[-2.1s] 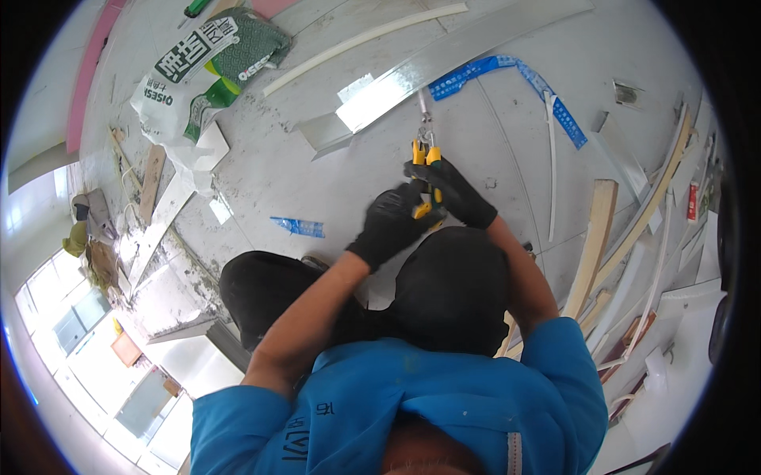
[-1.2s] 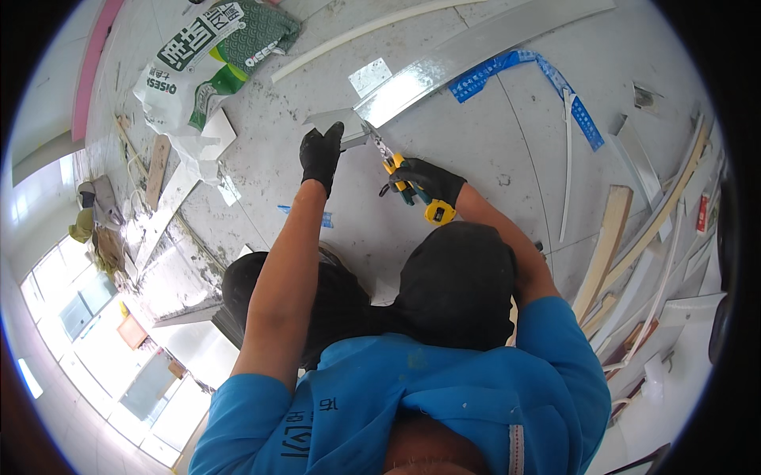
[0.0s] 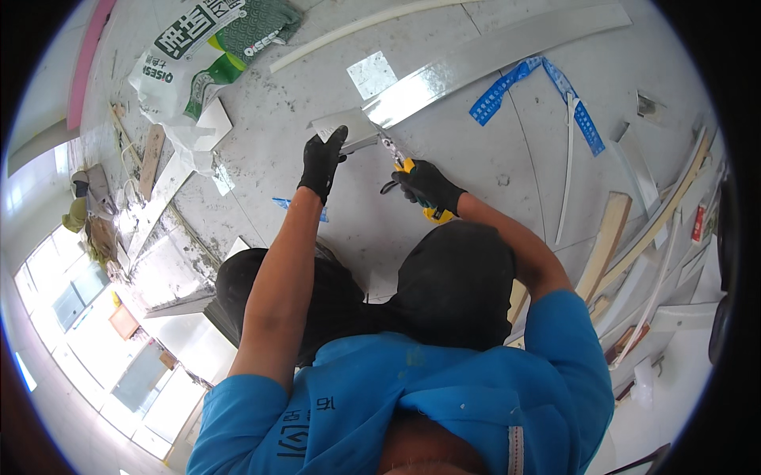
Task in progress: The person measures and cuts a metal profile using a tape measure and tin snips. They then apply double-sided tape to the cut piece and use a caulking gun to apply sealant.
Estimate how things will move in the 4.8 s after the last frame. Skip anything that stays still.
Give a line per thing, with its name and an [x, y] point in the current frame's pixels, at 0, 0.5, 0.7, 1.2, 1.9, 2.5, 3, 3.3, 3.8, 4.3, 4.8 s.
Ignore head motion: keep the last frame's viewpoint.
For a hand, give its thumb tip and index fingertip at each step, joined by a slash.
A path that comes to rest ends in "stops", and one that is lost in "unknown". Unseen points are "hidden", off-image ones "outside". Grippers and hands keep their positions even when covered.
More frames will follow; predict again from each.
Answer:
yellow and green tin snips: [401, 163] [409, 162] [405, 157] [439, 165] outside hidden [505, 135] [500, 136] [467, 140] [447, 157] [494, 146]
long silver metal profile: [472, 62] [475, 65] [478, 67] [457, 48] outside hidden [248, 124] [261, 138] [280, 140] [276, 151] [295, 157]
left hand: [343, 128]/[344, 132] [348, 127]/[347, 131] [348, 125]/[347, 127] [319, 98]/[317, 99] [96, 138]/[85, 125] [278, 45]/[104, 14] [301, 115]/[281, 61] [304, 133]/[297, 81] [308, 144]/[300, 97] [306, 156]/[295, 111] [317, 163]/[304, 121]
right hand: [392, 176]/[401, 182] [407, 182]/[416, 180] [415, 175]/[414, 171] [443, 185]/[445, 185] outside unknown

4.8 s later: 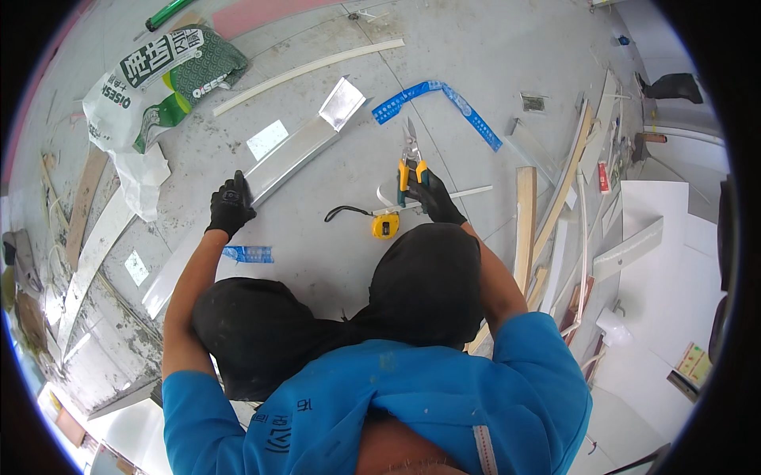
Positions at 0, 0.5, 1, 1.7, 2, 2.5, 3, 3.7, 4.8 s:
yellow and green tin snips: [413, 164] [367, 147] [394, 172] [392, 154] [390, 149] [397, 139] [399, 134] [396, 134] [380, 154]
long silver metal profile: [232, 204] [244, 200] [239, 196] [241, 200] [243, 205] [245, 211] [246, 213] [247, 214] [247, 221]
left hand: [251, 211]/[238, 170] [366, 154]/[370, 141] [267, 207]/[249, 158] [264, 208]/[252, 162] [267, 214]/[252, 168] [273, 217]/[254, 174] [278, 219]/[259, 175] [278, 217]/[259, 173] [273, 226]/[258, 186]
right hand: [411, 185]/[407, 165] [389, 180]/[376, 154] [400, 199]/[407, 166] [400, 181]/[406, 148] [401, 177]/[405, 143] [412, 165]/[410, 132] [412, 154]/[413, 131] [403, 154]/[406, 135] [390, 175]/[388, 155]

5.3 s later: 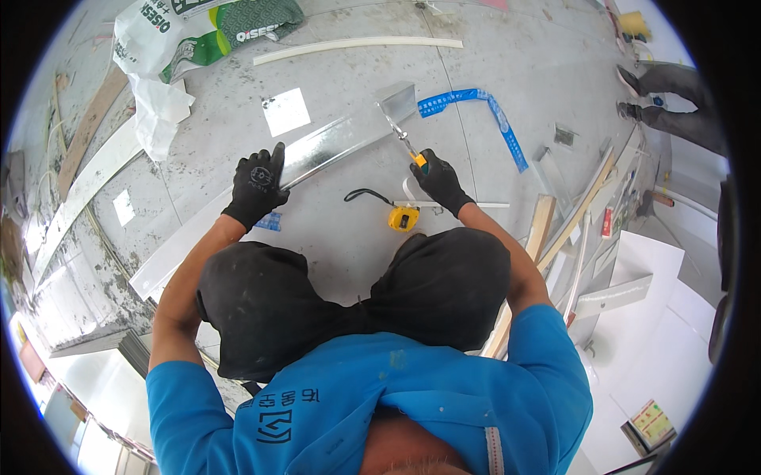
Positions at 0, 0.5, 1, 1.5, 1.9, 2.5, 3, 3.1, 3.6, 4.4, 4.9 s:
yellow and green tin snips: [410, 151] [428, 131] [390, 130] [491, 116] [473, 102] [481, 77] [462, 80] [465, 83] [444, 144] [418, 191] [431, 190]
long silver metal profile: [258, 180] [243, 186] [247, 180] [237, 194] [254, 190] stops
short silver metal profile piece: hidden [396, 154] [377, 139] [442, 105] [399, 47] [395, 82] [402, 94] [399, 94] [336, 78] [342, 78] [328, 98]
left hand: [280, 192]/[277, 145] [258, 201]/[266, 159] [262, 192]/[273, 148] [280, 187]/[278, 138] [388, 54]/[392, 48] [393, 83]/[391, 53] [428, 89]/[415, 50] [415, 85]/[416, 50] [263, 18]/[393, 42] [322, 58]/[365, 48] [353, 92]/[347, 67]
right hand: [408, 167]/[419, 155] [413, 149]/[421, 150] [409, 127]/[407, 106] [465, 117]/[453, 117] [445, 113]/[431, 105] [441, 93]/[434, 89] [410, 117]/[419, 89] [413, 118]/[423, 90] [427, 163]/[433, 160] [416, 213]/[420, 207] [416, 218]/[418, 211]

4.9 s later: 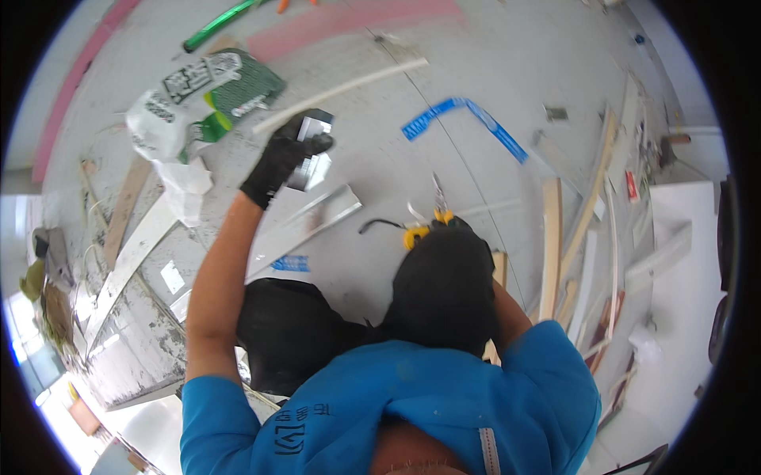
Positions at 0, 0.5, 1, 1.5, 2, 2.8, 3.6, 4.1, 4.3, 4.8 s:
yellow and green tin snips: [441, 207] [451, 198] [429, 125] [429, 122] [409, 150] [400, 151] [406, 153] [406, 150] [407, 150] [407, 144]
short silver metal profile piece: [309, 151] [324, 171] [383, 207] [368, 206] [326, 145] stops
left hand: [325, 141]/[319, 120] [343, 164]/[340, 139] [377, 242]/[407, 180] [367, 237]/[394, 176] [350, 139]/[333, 106] [356, 152]/[330, 107] [359, 158]/[338, 109] stops
right hand: [433, 237]/[435, 230] [443, 221]/[436, 211] [423, 183]/[407, 162] [420, 185]/[395, 159] [427, 186]/[418, 154] [427, 181]/[415, 149] [430, 182]/[423, 158] [425, 179]/[426, 149] [426, 177]/[428, 147] [426, 169]/[429, 140]

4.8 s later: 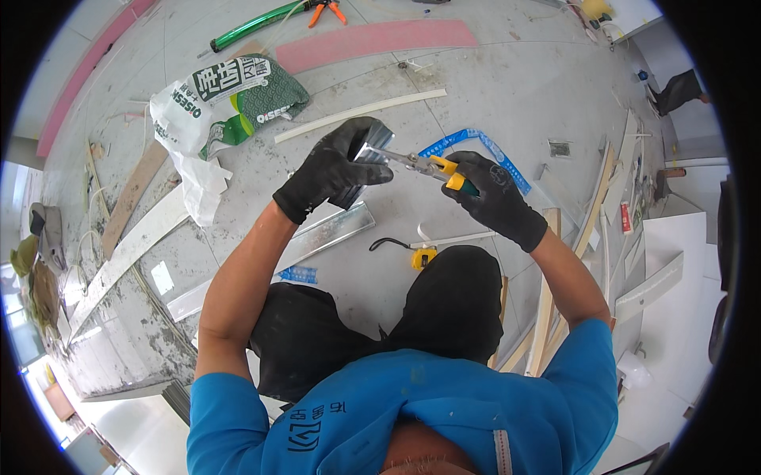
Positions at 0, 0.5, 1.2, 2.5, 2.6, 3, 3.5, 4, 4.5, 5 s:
yellow and green tin snips: [433, 169] [430, 175] [429, 179] [403, 122] [396, 122] [412, 103] [416, 97] [453, 206] [446, 211] [458, 205]
short silver metal profile piece: [365, 160] [369, 165] [370, 166] [381, 183] [378, 184] [378, 191] [380, 182] [360, 168] [353, 170] [340, 158]
left hand: [388, 177]/[377, 129] [390, 180]/[377, 131] [395, 182]/[378, 130] [370, 152]/[375, 153] [371, 154]/[368, 157] [376, 169]/[378, 157] [374, 162]/[368, 159] [351, 148]/[345, 153] [345, 149]/[340, 156] [329, 148]/[332, 141]
right hand: [447, 193]/[453, 168] [439, 208]/[450, 169] [441, 197]/[447, 171] [394, 151]/[405, 119] [394, 151]/[405, 116] [398, 141]/[390, 128] [401, 132]/[400, 120] [442, 222]/[451, 219] [438, 231]/[450, 224] [450, 216]/[461, 219]

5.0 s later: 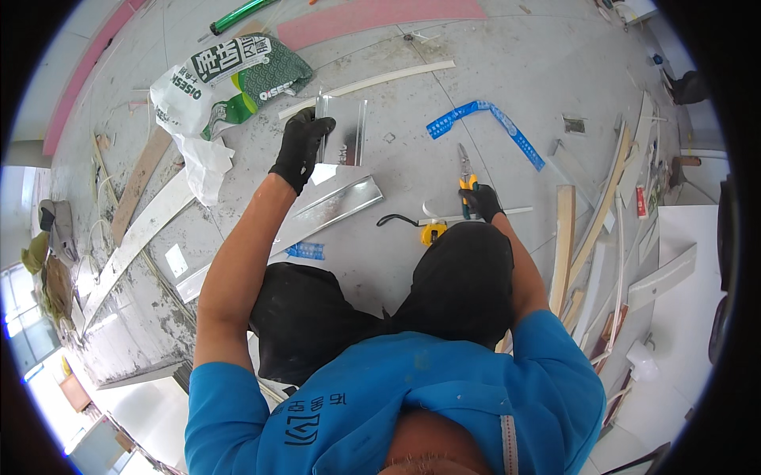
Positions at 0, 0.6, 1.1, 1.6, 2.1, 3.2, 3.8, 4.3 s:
yellow and green tin snips: [467, 179] [483, 173] stops
yellow tape measure: [433, 233] [427, 234] [436, 217] [467, 184] [481, 138] [440, 194] [433, 206] [431, 206]
short silver metal profile piece: [341, 132] [324, 122] [324, 119] [351, 140] [409, 171] [317, 99] [300, 98] [302, 97]
left hand: [329, 122]/[332, 115] [309, 119]/[312, 119] [314, 118]/[310, 109] [343, 128]/[351, 124] [404, 155]/[408, 140] [303, 100]/[310, 72] [290, 89]/[296, 73] [291, 85]/[297, 76]
right hand: [460, 191]/[471, 194] [426, 246]/[424, 215] [433, 225]/[443, 203] [458, 180]/[451, 160] [451, 121]/[426, 110] [412, 168]/[410, 179] [406, 173]/[406, 180] [406, 174]/[406, 181]

